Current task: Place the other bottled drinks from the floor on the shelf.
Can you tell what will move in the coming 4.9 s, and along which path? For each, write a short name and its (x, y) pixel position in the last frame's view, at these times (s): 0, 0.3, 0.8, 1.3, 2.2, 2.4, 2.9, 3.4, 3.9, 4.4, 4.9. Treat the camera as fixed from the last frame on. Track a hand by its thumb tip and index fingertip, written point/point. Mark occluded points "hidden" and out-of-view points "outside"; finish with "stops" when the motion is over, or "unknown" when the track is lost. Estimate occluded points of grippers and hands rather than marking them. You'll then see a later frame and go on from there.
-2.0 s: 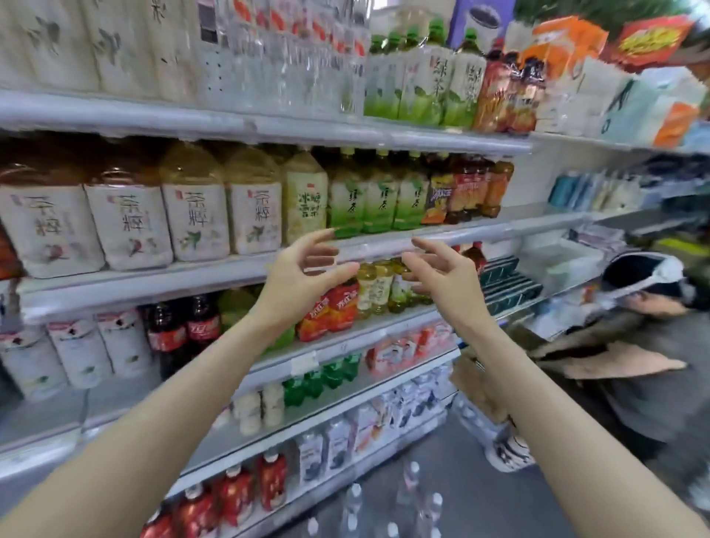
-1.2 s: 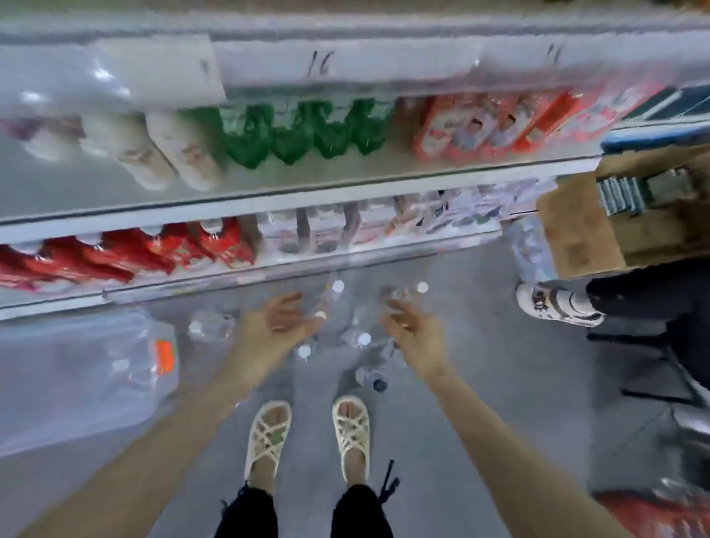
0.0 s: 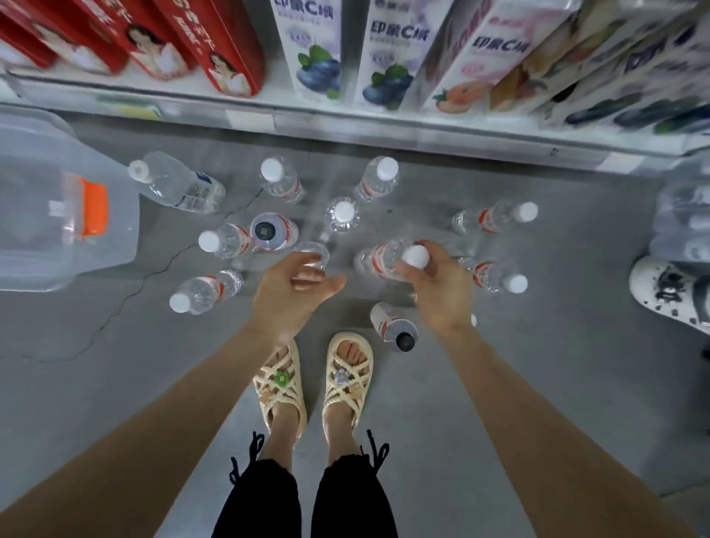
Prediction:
clear water bottle with white cap and red label: (387, 260) (516, 145) hidden hidden hidden hidden hidden hidden hidden hidden hidden
left hand: (342, 277)/(326, 255) (408, 225)/(368, 155) unknown
right hand: (397, 258)/(409, 245) (543, 63)/(564, 50) unknown

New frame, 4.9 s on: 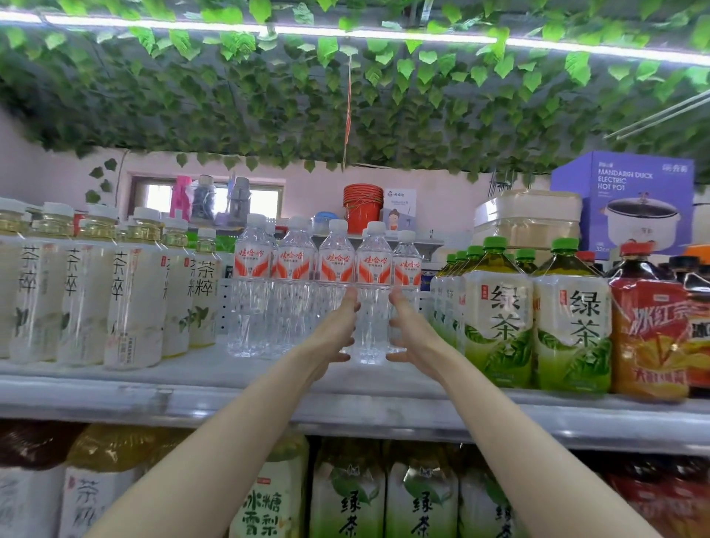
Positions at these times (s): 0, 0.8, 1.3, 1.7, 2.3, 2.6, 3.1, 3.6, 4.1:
clear water bottle with white cap and red label: (374, 294) (363, 310) stops
left hand: (354, 281)/(359, 300) outside outside unknown
right hand: (391, 280)/(388, 287) outside outside unknown

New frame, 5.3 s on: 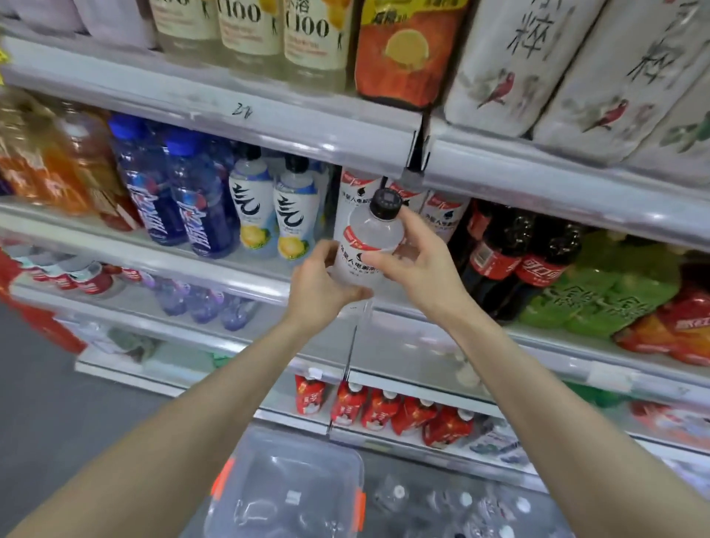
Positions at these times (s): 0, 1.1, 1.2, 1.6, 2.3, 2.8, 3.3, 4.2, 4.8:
white electrolyte drink bottle with black cap: (365, 246) (347, 224) stops
white electrolyte drink bottle with black cap: outside outside outside outside outside outside outside (452, 536) (518, 497)
left hand: (376, 291)/(349, 250) (341, 275)/(329, 248) (340, 276)/(329, 248) (346, 276)/(330, 247) (366, 331)/(353, 300) (430, 486)/(418, 454) outside/(428, 523) outside/(414, 525) (491, 513)/(472, 480)
right hand: (362, 255)/(377, 210) (353, 244)/(367, 216) (353, 244)/(365, 219) (358, 242)/(369, 218) (400, 312)/(414, 291) (460, 472)/(462, 457) outside/(473, 537) outside/(458, 529) (529, 479)/(529, 471)

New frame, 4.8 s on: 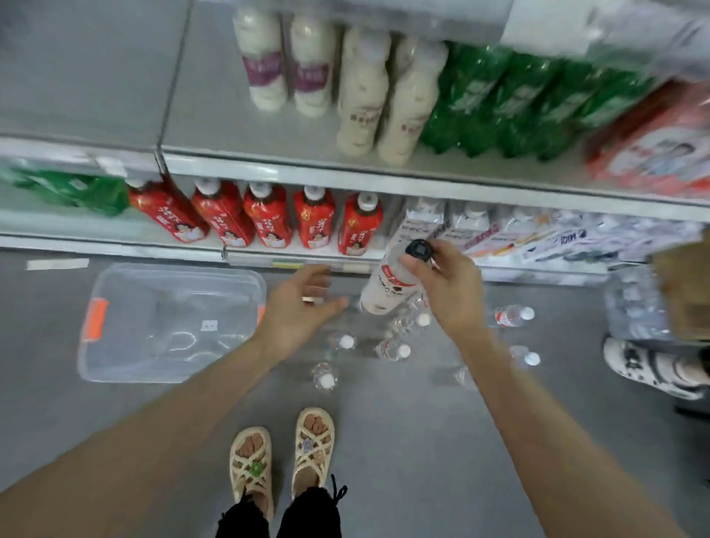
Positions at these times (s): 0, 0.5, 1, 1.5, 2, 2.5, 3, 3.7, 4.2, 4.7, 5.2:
white electrolyte drink bottle with black cap: (392, 280) hidden hidden outside outside outside outside outside outside outside outside

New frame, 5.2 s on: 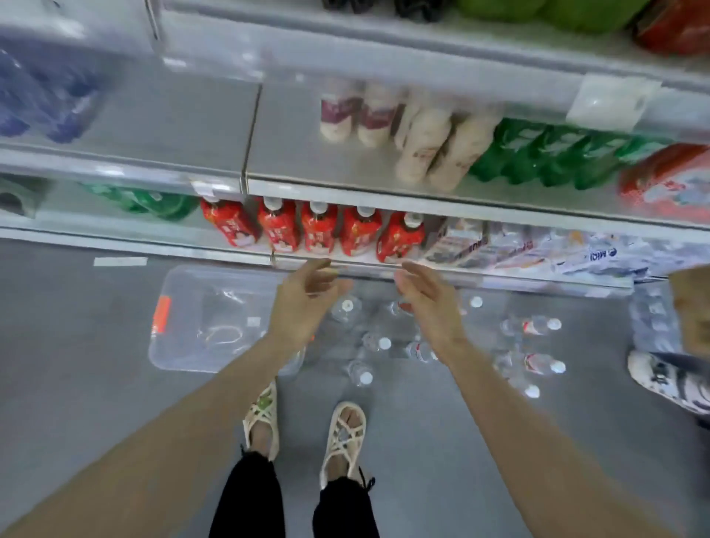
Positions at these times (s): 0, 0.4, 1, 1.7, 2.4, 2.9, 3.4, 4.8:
clear water bottle with white cap and red label: (358, 373) (358, 373) (358, 373) (406, 327) hidden hidden hidden hidden
left hand: (346, 279)/(333, 258) (350, 350)/(340, 337) (330, 373)/(322, 365) (383, 337)/(369, 302) unknown
right hand: (394, 274)/(398, 263) (382, 351)/(385, 343) (359, 380)/(365, 365) (427, 309)/(434, 294) unknown

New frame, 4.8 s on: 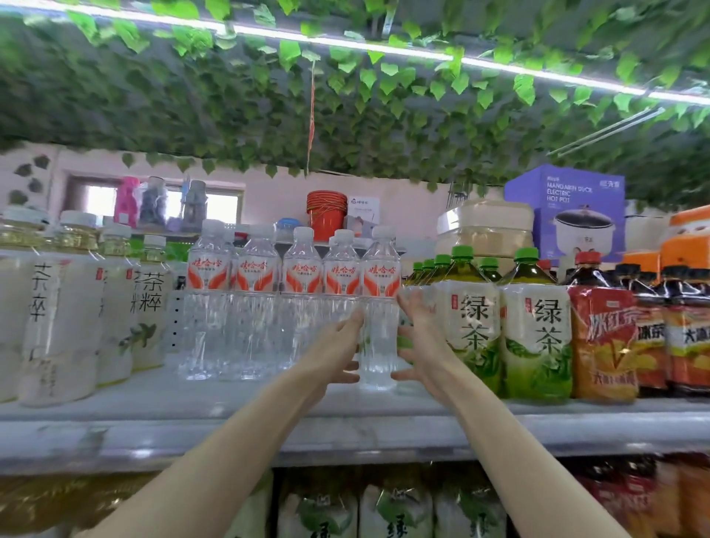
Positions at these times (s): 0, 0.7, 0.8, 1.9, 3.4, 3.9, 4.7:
left hand: (362, 305)/(363, 320) (363, 295)/(369, 319) (364, 295)/(371, 318) (330, 339)/(324, 335) unknown
right hand: (410, 281)/(396, 289) (408, 282)/(395, 291) (406, 282)/(395, 292) (370, 328)/(370, 317) unknown

